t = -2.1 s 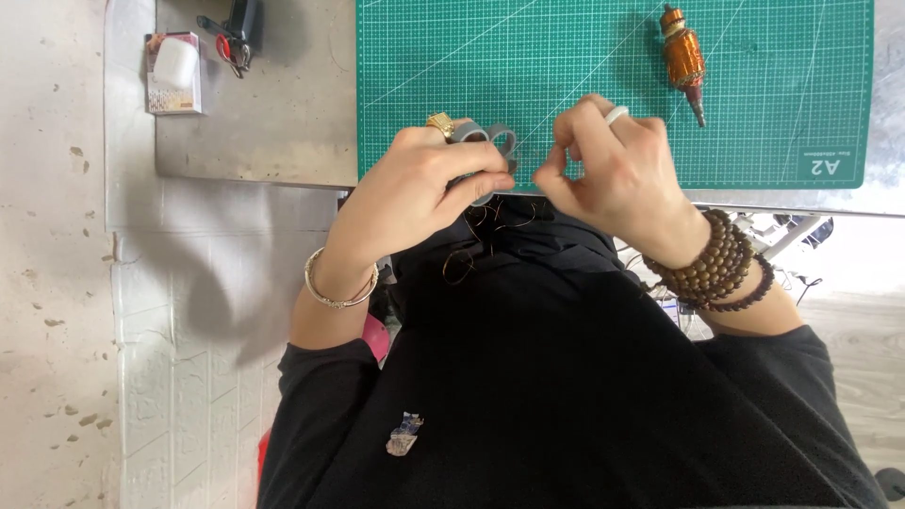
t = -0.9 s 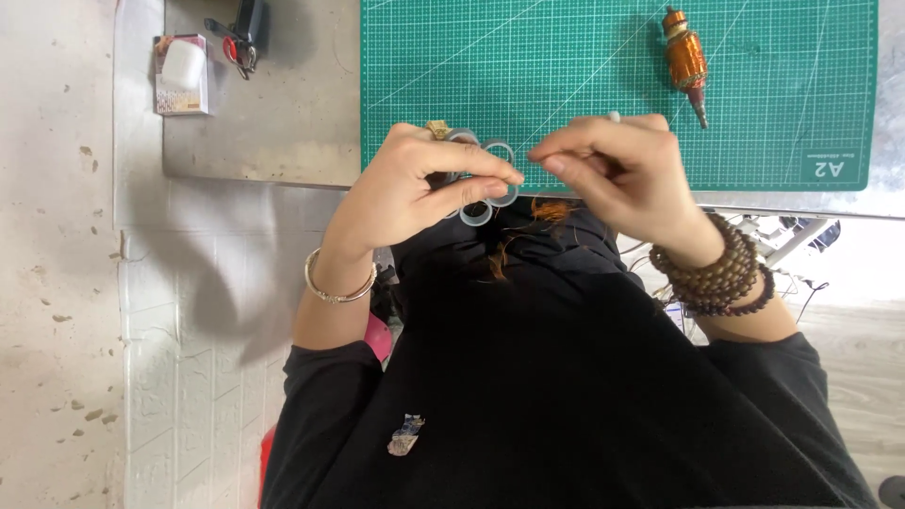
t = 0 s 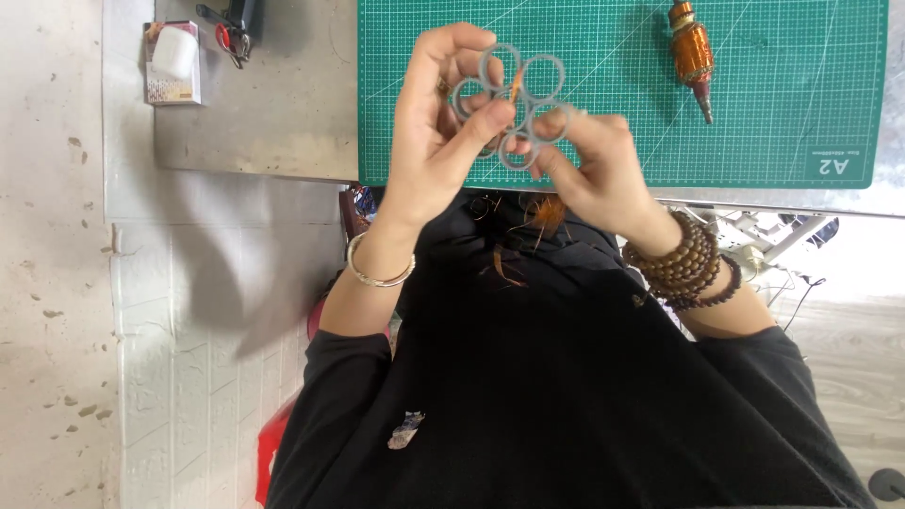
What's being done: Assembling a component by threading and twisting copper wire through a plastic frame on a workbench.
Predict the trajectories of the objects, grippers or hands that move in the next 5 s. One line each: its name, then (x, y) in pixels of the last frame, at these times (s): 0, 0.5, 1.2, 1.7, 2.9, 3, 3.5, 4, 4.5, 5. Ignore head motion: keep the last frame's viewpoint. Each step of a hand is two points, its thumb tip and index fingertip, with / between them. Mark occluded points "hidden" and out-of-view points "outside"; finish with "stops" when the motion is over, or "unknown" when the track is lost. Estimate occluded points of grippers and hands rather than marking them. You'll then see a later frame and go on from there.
gray plastic ring frame: (512, 107) (548, 95) (515, 43) (525, 123) (532, 87) (531, 89) (532, 98) (534, 118) (519, 130) (491, 148)
loose coil of copper wire: (546, 215) (547, 204) (568, 204) (622, 164) (499, 210) (495, 213) (484, 216) (567, 202) (595, 176) (602, 156)
left hand: (512, 103)/(492, 46) (521, 71)/(531, 50) (496, 59)/(497, 25) (538, 112)/(557, 95) (531, 117)/(561, 69) (525, 118)/(557, 69) (524, 123)/(560, 78) (535, 138)/(551, 106) (520, 147)/(538, 117) (502, 160)/(524, 134)
right hand: (526, 142)/(524, 149) (527, 134)/(541, 158) (547, 132)/(542, 132) (570, 136)/(573, 136) (552, 104)/(549, 99) (545, 113)/(541, 109) (541, 134)/(544, 132) (557, 119)/(571, 132) (624, 101)/(627, 118) (647, 98)/(648, 104)

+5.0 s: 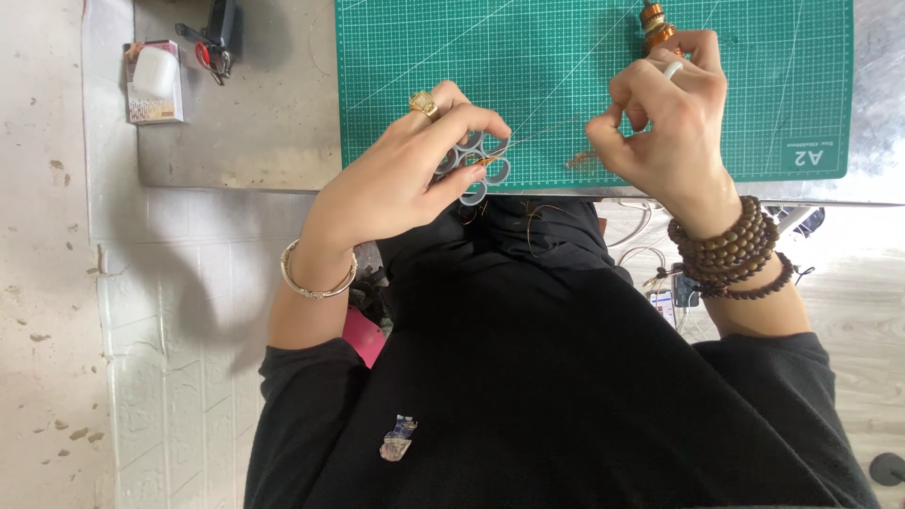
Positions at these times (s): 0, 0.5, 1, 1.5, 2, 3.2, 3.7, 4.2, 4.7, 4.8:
gray plastic ring frame: (471, 158) (473, 127) (478, 99) (487, 84) (478, 82) (471, 85) (499, 145) (519, 102) (487, 74) (490, 73)
loose coil of copper wire: (581, 161) (548, 137) (512, 134) (514, 234) (513, 235) (552, 109) (605, 22) (477, 181) (494, 229) (466, 223)
left hand: (482, 170)/(501, 144) (460, 131)/(490, 99) (473, 121)/(501, 86) (463, 127)/(493, 107) (485, 124)/(464, 133) (456, 125)/(463, 129) (494, 182)/(502, 92) (502, 142)/(482, 40) (486, 100)/(464, 81) (491, 101)/(471, 66)
right hand: (621, 104)/(622, 109) (575, 114)/(584, 63) (523, 126)/(528, 110) (501, 138)/(502, 138) (510, 133)/(517, 138) (559, 105)/(571, 110) (587, 83)/(590, 86) (511, 125)/(519, 133) (505, 149)/(489, 147) (501, 160)/(487, 149)

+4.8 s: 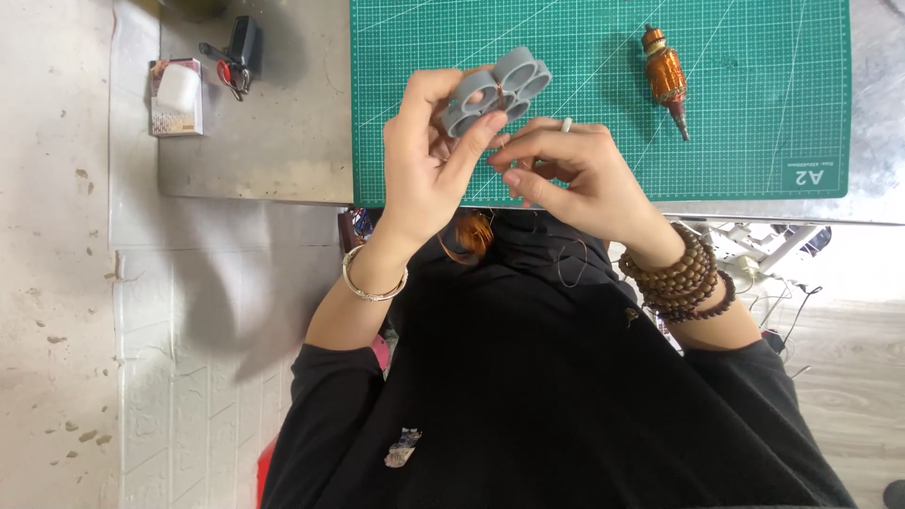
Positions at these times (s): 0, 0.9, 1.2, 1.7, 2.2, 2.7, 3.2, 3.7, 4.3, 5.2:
gray plastic ring frame: (495, 93) (485, 83) (456, 69) (427, 58) (410, 71) (430, 74) (410, 87) (410, 111) (430, 128) (403, 90)
loose coil of copper wire: (471, 235) (480, 223) (469, 173) (468, 172) (469, 182) (496, 179) (534, 202) (545, 210) (539, 225) (604, 195)
left hand: (496, 120)/(477, 87) (488, 110)/(457, 84) (458, 98)/(421, 72) (435, 84)/(391, 69) (427, 93)/(380, 95) (446, 93)/(408, 97) (418, 105)/(378, 95) (410, 130)/(375, 102) (426, 148)/(416, 116) (399, 80)/(392, 58)
right hand: (505, 175)/(492, 164) (519, 174)/(511, 183) (523, 176)/(519, 129) (567, 176)/(585, 152) (477, 237)/(514, 191) (492, 181)/(509, 142) (523, 186)/(521, 202) (538, 193)/(526, 210) (552, 204)/(527, 218) (601, 181)/(587, 195)

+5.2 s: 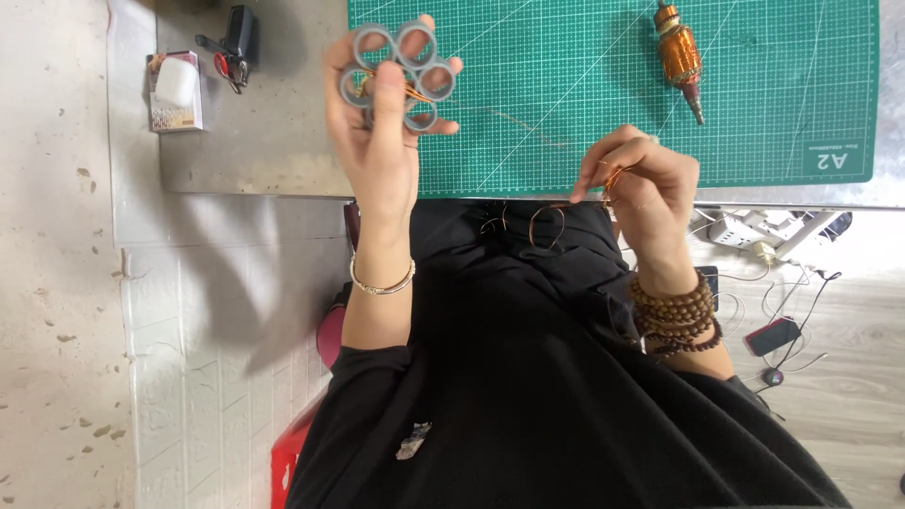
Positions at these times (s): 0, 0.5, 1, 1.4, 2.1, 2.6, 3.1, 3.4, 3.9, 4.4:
gray plastic ring frame: (397, 78) (443, 91) (451, 102) (450, 106) (483, 125) (512, 131) (507, 142) (485, 136) (437, 61) (512, 133)
loose coil of copper wire: (612, 184) (520, 233) (497, 204) (505, 200) (484, 199) (491, 215) (490, 217) (514, 228) (478, 215) (496, 228)
left hand: (393, 68)/(385, 44) (448, 83)/(438, 60) (444, 92)/(443, 81) (474, 102)/(439, 92) (507, 131)/(469, 106) (535, 149)/(502, 111) (530, 161)/(495, 117) (512, 151)/(471, 113) (475, 74)/(409, 47) (517, 134)/(521, 104)
right hand: (608, 169)/(595, 184) (576, 151)/(574, 90) (505, 144)/(490, 144) (515, 144)/(514, 145) (512, 162)/(518, 165) (531, 152)/(555, 166) (529, 151)/(558, 174) (542, 152)/(548, 169) (537, 181)/(544, 185) (581, 96)/(589, 111)

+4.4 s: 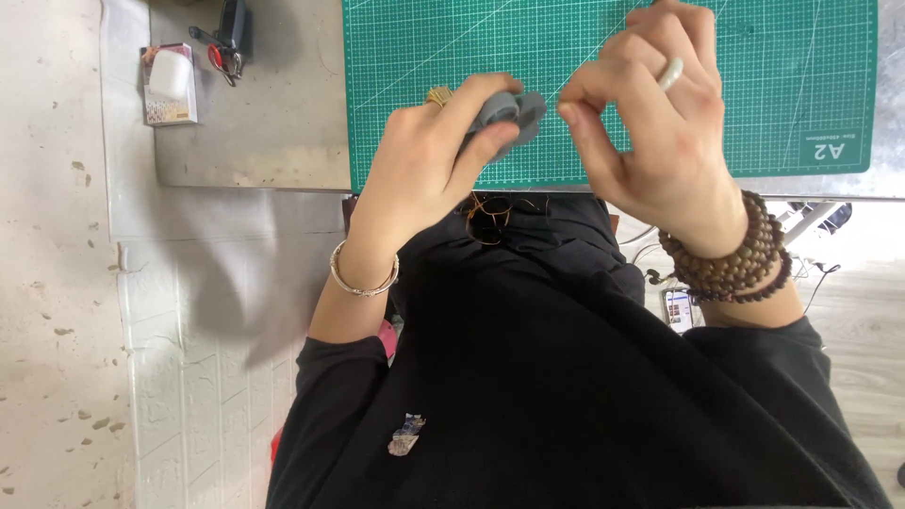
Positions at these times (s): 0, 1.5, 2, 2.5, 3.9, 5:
gray plastic ring frame: (503, 122) (476, 83) (482, 126) (469, 172) (471, 191) (461, 186)
loose coil of copper wire: (488, 218) (527, 167) (574, 154) (564, 147) (564, 150) (565, 220)
left hand: (508, 123)/(513, 93) (483, 100)/(458, 83) (516, 139)/(496, 109) (502, 169)/(482, 167) (488, 178)/(477, 184) (482, 177)/(476, 178)
right hand: (572, 84)/(580, 98) (519, 144)/(525, 146) (543, 138)/(545, 141) (529, 139)/(536, 130) (576, 158)/(559, 152) (495, 259)/(493, 224)

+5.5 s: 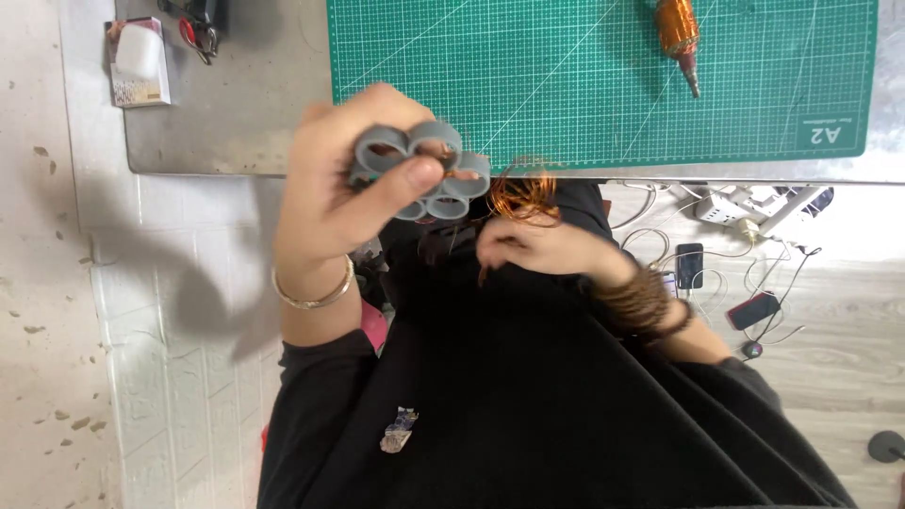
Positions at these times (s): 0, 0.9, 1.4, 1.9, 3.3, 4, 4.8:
gray plastic ring frame: (420, 170) outside outside outside outside outside outside
loose coil of copper wire: (523, 195) outside outside outside outside outside outside
left hand: (438, 158)/(443, 157) outside outside outside outside outside outside
right hand: (486, 251)/(490, 263) outside outside outside outside outside outside

